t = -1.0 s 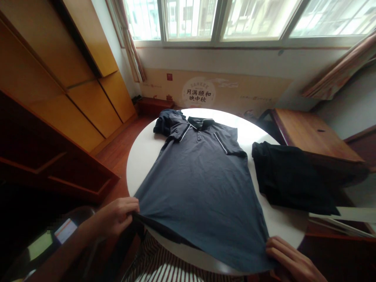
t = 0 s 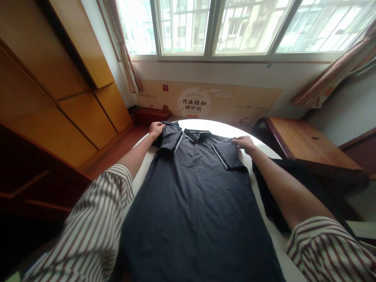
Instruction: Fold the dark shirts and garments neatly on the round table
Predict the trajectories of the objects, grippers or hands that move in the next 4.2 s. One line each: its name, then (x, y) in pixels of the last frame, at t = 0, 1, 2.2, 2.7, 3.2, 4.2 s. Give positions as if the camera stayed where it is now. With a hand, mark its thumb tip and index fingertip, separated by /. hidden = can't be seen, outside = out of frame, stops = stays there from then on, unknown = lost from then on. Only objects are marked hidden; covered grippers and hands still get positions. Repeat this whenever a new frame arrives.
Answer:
dark grey polo shirt: (197, 196) (196, 192) (195, 192) (195, 192) (195, 196) (186, 196)
left hand: (166, 126)/(163, 125) (152, 188)/(143, 188) (146, 259)/(157, 259) (143, 255)/(141, 261) (143, 245)/(140, 246) (135, 232)/(139, 211)
right hand: (229, 140)/(234, 141) (220, 274)/(216, 265) (211, 271)/(204, 270) outside/(204, 281) outside (155, 148)/(164, 136)

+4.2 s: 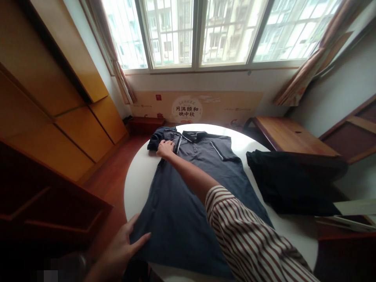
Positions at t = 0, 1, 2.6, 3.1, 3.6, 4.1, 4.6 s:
dark grey polo shirt: (191, 196) (198, 196) hidden hidden (210, 182) (204, 168) (205, 171)
right hand: (157, 153)/(165, 141) outside/(262, 259) unknown

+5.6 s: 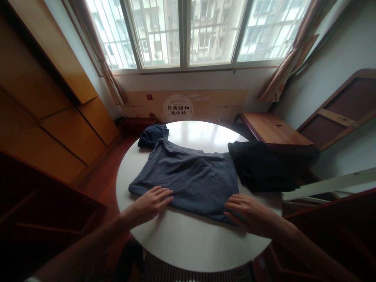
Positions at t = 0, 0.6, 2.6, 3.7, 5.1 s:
dark grey polo shirt: (188, 180) (190, 182) (189, 159) (190, 170) (193, 171)
left hand: (163, 204)/(173, 199) (186, 224)/(185, 217) unknown

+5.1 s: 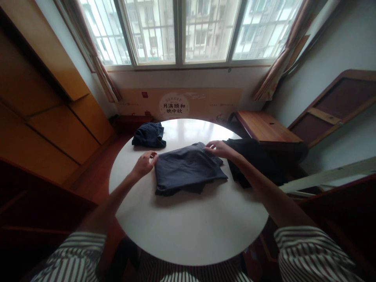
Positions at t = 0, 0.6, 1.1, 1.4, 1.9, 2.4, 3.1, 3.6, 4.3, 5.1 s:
dark grey polo shirt: (187, 168) (186, 167) (185, 167) (183, 166) (189, 182) (190, 157) (188, 176) (189, 175) (189, 189) (187, 172)
left hand: (159, 159)/(157, 158) (158, 155)/(157, 155) (183, 196)/(191, 175) (179, 194)/(187, 180) (163, 178)/(167, 175) (164, 139)/(163, 138) (159, 165)/(158, 164) (161, 151)/(159, 153) (187, 196)/(186, 175) (144, 134)/(146, 134)
right hand: (205, 150)/(206, 152) (203, 138)/(202, 139) (186, 150)/(186, 146) (189, 145)/(189, 143) (203, 164)/(207, 163) (215, 146)/(210, 144) (215, 167)/(213, 163) (213, 154)/(212, 156) (228, 229)/(223, 225) (208, 159)/(208, 162)

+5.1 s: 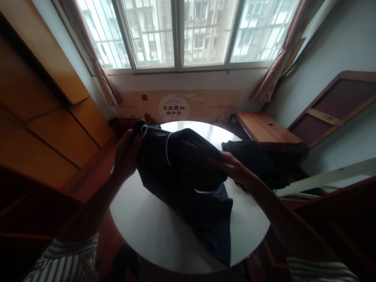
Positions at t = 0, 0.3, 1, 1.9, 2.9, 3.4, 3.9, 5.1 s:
dark grey polo shirt: (188, 176) (190, 185) (186, 154) (187, 191) (184, 190) (183, 190) (183, 190) (185, 185)
left hand: (144, 138)/(146, 138) (151, 137)/(153, 130) (171, 171)/(166, 162) (171, 147)/(172, 143) (143, 138)/(142, 138) (144, 138)/(144, 138) (145, 138)/(145, 138) (175, 201)/(178, 194)
right hand: (209, 163)/(209, 166) (235, 135)/(233, 138) (212, 180)/(208, 177) (177, 187)/(173, 175) (179, 188)/(175, 178) (201, 141)/(204, 137) (199, 145)/(203, 144) (222, 244)/(212, 225)

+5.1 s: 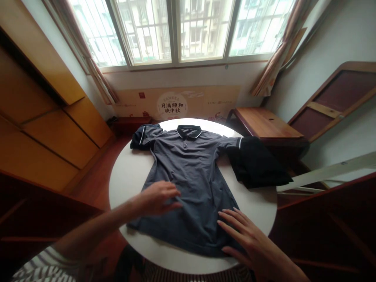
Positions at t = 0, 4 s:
dark grey polo shirt: (187, 184) (196, 189)
right hand: (226, 244)/(215, 225) (264, 216)/(250, 207)

